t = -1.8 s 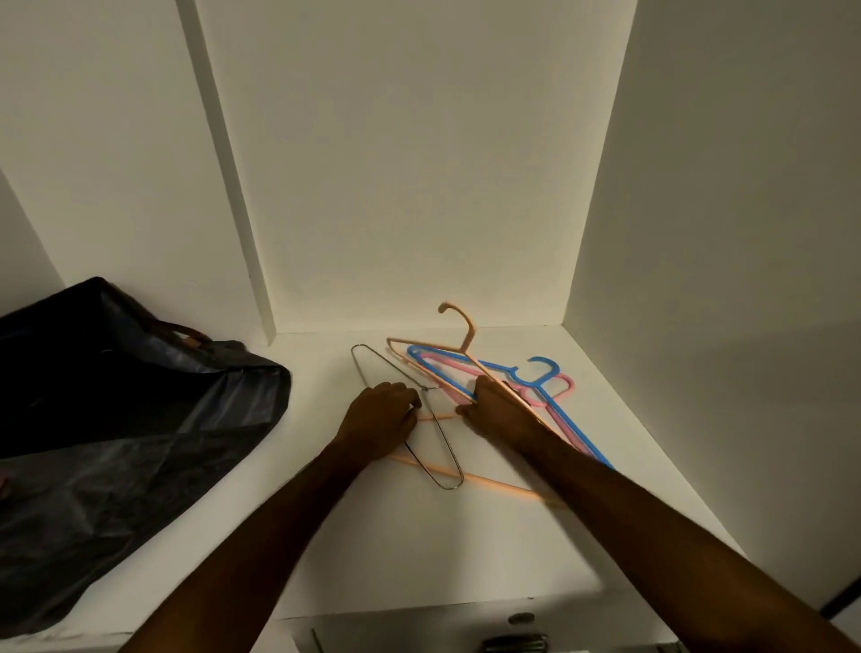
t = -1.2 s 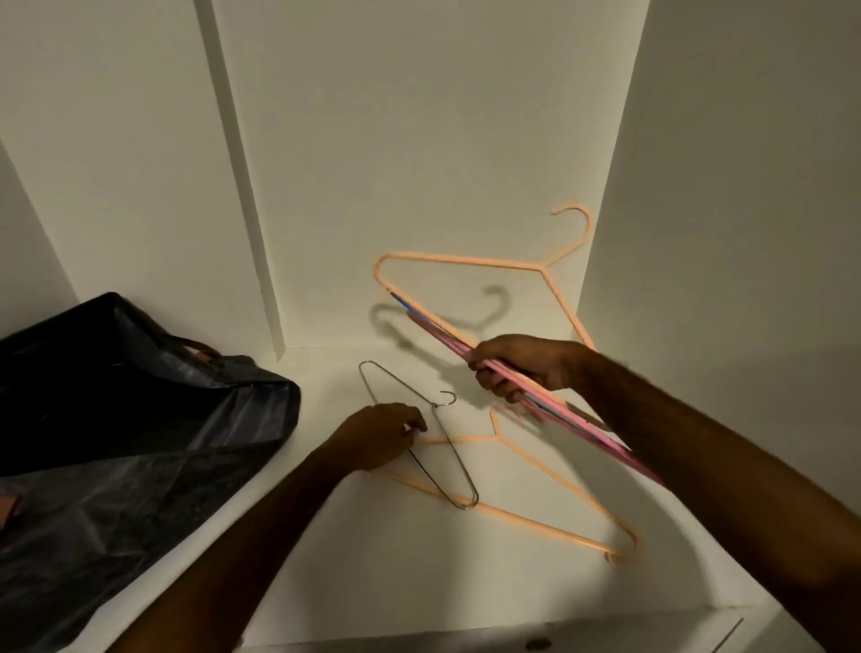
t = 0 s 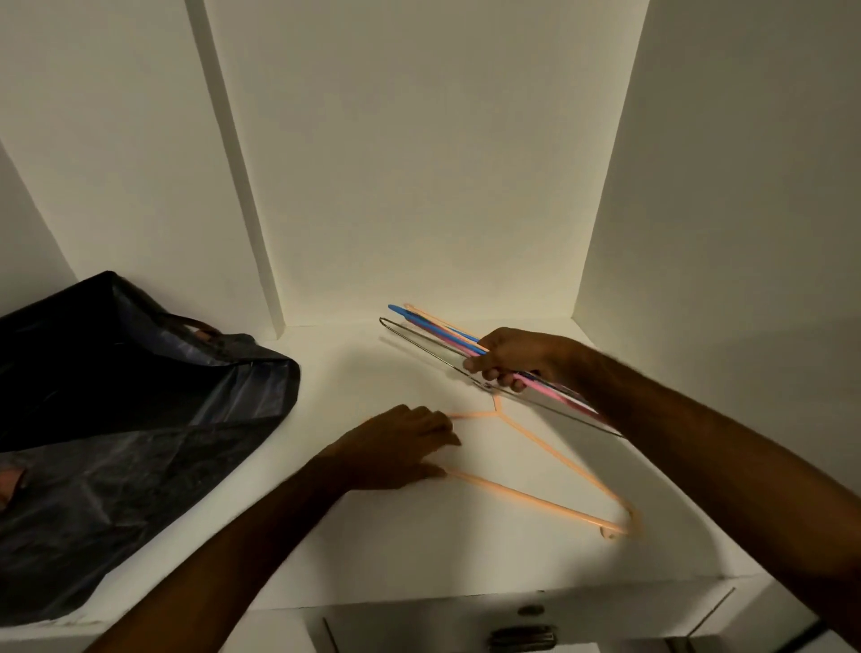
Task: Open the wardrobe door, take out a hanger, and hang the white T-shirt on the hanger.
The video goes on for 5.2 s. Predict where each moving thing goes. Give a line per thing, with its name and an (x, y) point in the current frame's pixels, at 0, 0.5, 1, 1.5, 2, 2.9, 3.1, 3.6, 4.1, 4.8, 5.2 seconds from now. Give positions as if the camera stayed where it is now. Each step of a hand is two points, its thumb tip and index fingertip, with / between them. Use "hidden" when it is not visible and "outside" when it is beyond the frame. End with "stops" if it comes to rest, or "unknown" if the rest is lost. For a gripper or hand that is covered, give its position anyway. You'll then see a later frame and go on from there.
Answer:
bunch of blue and pink hangers: (491, 364) (508, 423) (433, 391) (164, 442) outside hidden hidden hidden hidden hidden hidden
peach plastic hanger: (451, 333) (517, 402) (461, 392) (132, 453) hidden hidden hidden hidden hidden hidden hidden
peach plastic hanger: (511, 464) (509, 466) (391, 391) outside hidden hidden hidden hidden hidden hidden hidden
left hand: (445, 465)/(456, 441) (433, 412)/(436, 402) (338, 300)/(362, 300) (6, 338)/(43, 303) unknown
right hand: (463, 367)/(476, 370) (458, 415)/(467, 429) (369, 337)/(364, 327) (27, 474)/(21, 515) unknown

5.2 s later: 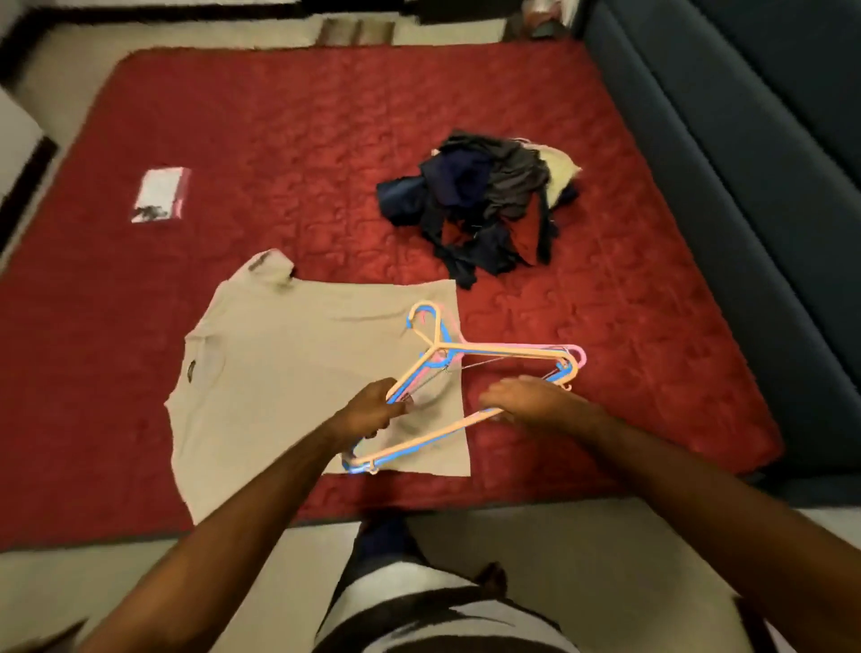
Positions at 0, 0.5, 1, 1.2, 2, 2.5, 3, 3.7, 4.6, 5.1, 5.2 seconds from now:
bunch of blue and pink hangers: (451, 384) (377, 355) (346, 383) (340, 384) (297, 227) (290, 208) stops
peach plastic hanger: (451, 377) (350, 342) (302, 380) (310, 387) (316, 204) (319, 179) (266, 284) (221, 354) (140, 380) (186, 356) (189, 357)
white T-shirt: (309, 377) (309, 377) (309, 377) (309, 377) (309, 377) (309, 377) (309, 377) (309, 377) (282, 377) (285, 380) (289, 383)
left hand: (408, 407)/(403, 407) (332, 379)/(327, 395) (288, 417)/(296, 427) (307, 423)/(315, 427) (332, 288)/(310, 281) (358, 293)/(328, 296) (301, 310)/(286, 326) (204, 387)/(200, 379) (188, 377)/(184, 382) (204, 392)/(196, 398) (209, 411)/(204, 411)
right hand: (500, 413)/(490, 411) (393, 335)/(377, 316) (325, 358)/(327, 348) (324, 363)/(319, 352) (326, 200)/(332, 205) (333, 178)/(333, 182) (285, 263)/(283, 273) (205, 299)/(211, 309) (140, 327)/(147, 335) (160, 327)/(169, 330) (160, 323)/(170, 327)

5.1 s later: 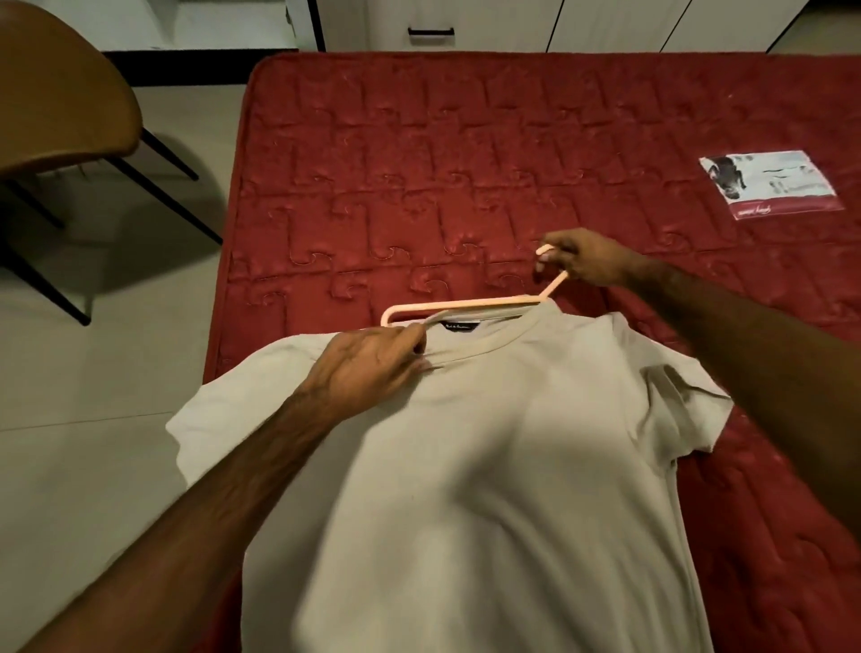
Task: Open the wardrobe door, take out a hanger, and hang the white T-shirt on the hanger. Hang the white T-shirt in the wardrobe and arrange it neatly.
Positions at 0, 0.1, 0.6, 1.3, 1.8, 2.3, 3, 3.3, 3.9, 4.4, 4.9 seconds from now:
peach plastic hanger: (498, 302) (497, 306) (470, 291) (455, 289) (448, 260) hidden hidden hidden hidden hidden hidden
white T-shirt: (464, 485) (463, 483) (461, 480) (466, 485) (469, 553) hidden hidden hidden hidden hidden hidden
left hand: (423, 359)/(412, 348) (395, 369)/(394, 361) (407, 317)/(415, 302) (395, 318)/(388, 318) (370, 314)/(353, 328) unknown
right hand: (545, 254)/(541, 269) (551, 254)/(547, 269) (465, 242)/(469, 249) (511, 305)/(517, 304) (545, 310)/(543, 305) unknown

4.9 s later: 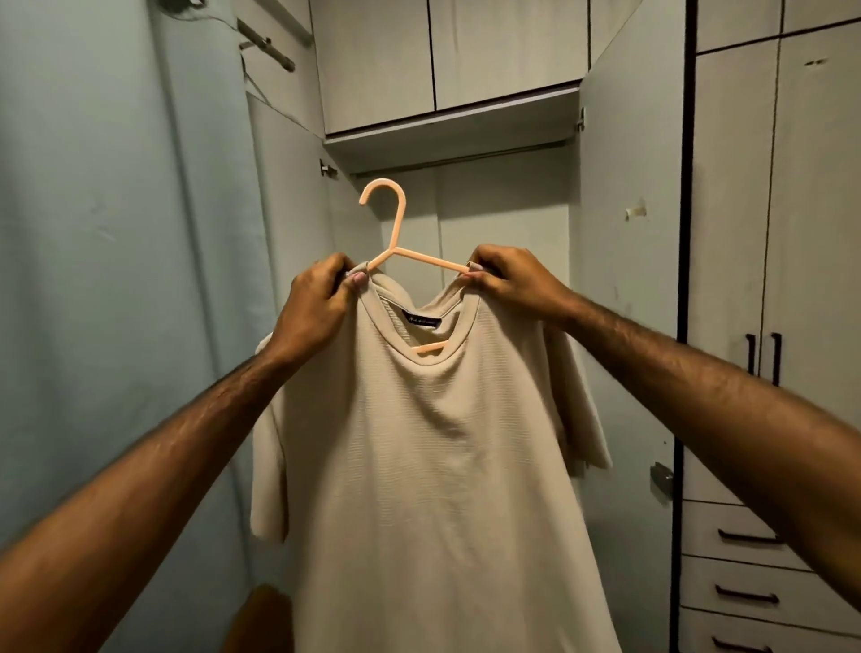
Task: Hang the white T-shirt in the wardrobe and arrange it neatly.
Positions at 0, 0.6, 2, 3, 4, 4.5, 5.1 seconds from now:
peach plastic hanger: (394, 250) (497, 262) (519, 227) (529, 184) (548, 172) stops
white T-shirt: (430, 471) (503, 416) (529, 323) (540, 251) (564, 231) (566, 237) (566, 244)
left hand: (363, 274)/(358, 284) (460, 294)/(460, 297) (488, 249)/(485, 254) (523, 211)/(517, 201) (558, 198)/(557, 184) (562, 204)/(562, 193) (563, 204)/(560, 190)
right hand: (461, 279)/(472, 281) (545, 276)/(554, 278) (554, 232)/(558, 239) (549, 187)/(554, 183) (559, 166)/(563, 162) (566, 197)/(567, 172) (568, 181)/(570, 171)

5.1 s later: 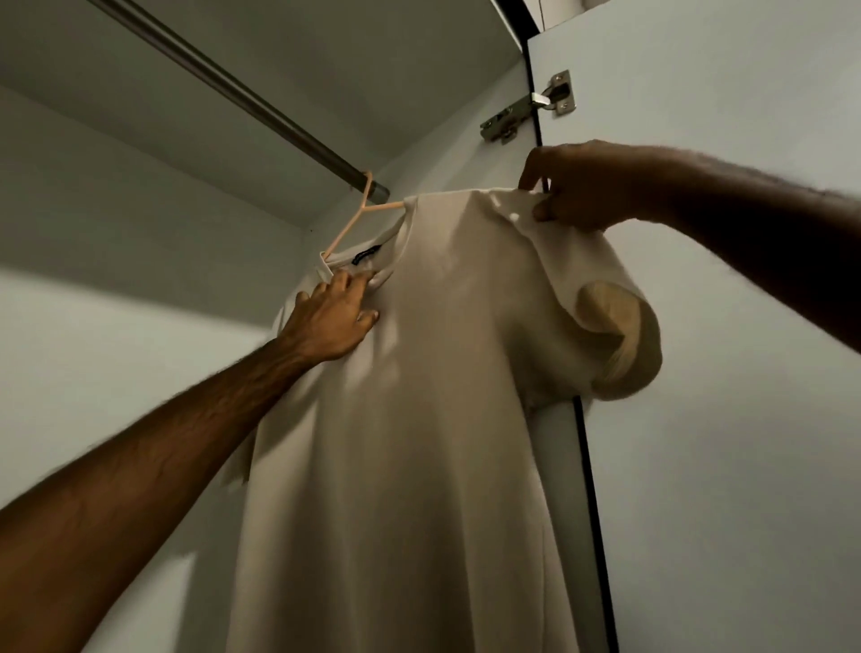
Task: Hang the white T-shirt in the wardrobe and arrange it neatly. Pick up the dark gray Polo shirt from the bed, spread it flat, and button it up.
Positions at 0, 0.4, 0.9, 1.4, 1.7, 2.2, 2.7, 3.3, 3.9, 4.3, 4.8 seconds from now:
white T-shirt: (404, 431) (386, 459) (350, 522) (350, 522) (350, 522) hidden hidden hidden hidden hidden hidden
left hand: (376, 310)/(367, 273) (482, 386)/(485, 333) outside/(434, 578) outside outside unknown
right hand: (537, 212)/(524, 194) (489, 236)/(467, 260) (385, 456)/(382, 415) outside outside unknown

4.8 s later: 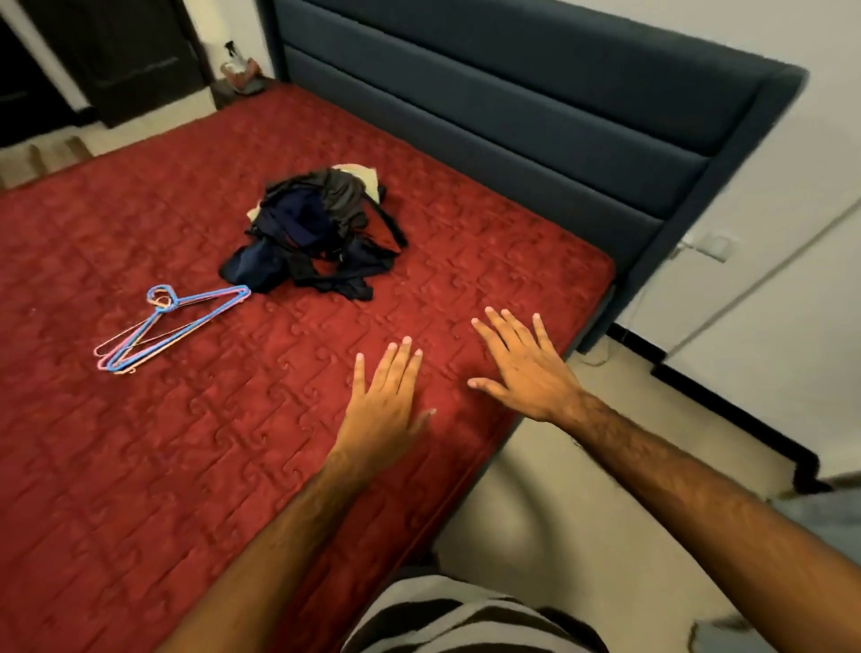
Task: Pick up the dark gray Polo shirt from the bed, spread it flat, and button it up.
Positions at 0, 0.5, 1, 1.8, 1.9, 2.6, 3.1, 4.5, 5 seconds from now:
dark gray polo shirt: (339, 195) (339, 195) (339, 195) (339, 195) (317, 198) (369, 139) (394, 60) (487, 193) (493, 236)
left hand: (432, 413)/(412, 358) (409, 317)/(367, 291) (359, 276)/(316, 262) (318, 265)/(286, 256) (316, 247)/(288, 239) (361, 166)/(329, 162) (341, 141)/(343, 143) (447, 145)/(442, 146) (466, 201)/(496, 222)
right hand: (470, 380)/(480, 320) (434, 253)/(410, 212) (365, 227)/(337, 193) (304, 209)/(285, 187) (297, 190)/(291, 171) (335, 91)/(343, 103) outside (346, 153)/(339, 170) (370, 185)/(382, 184)

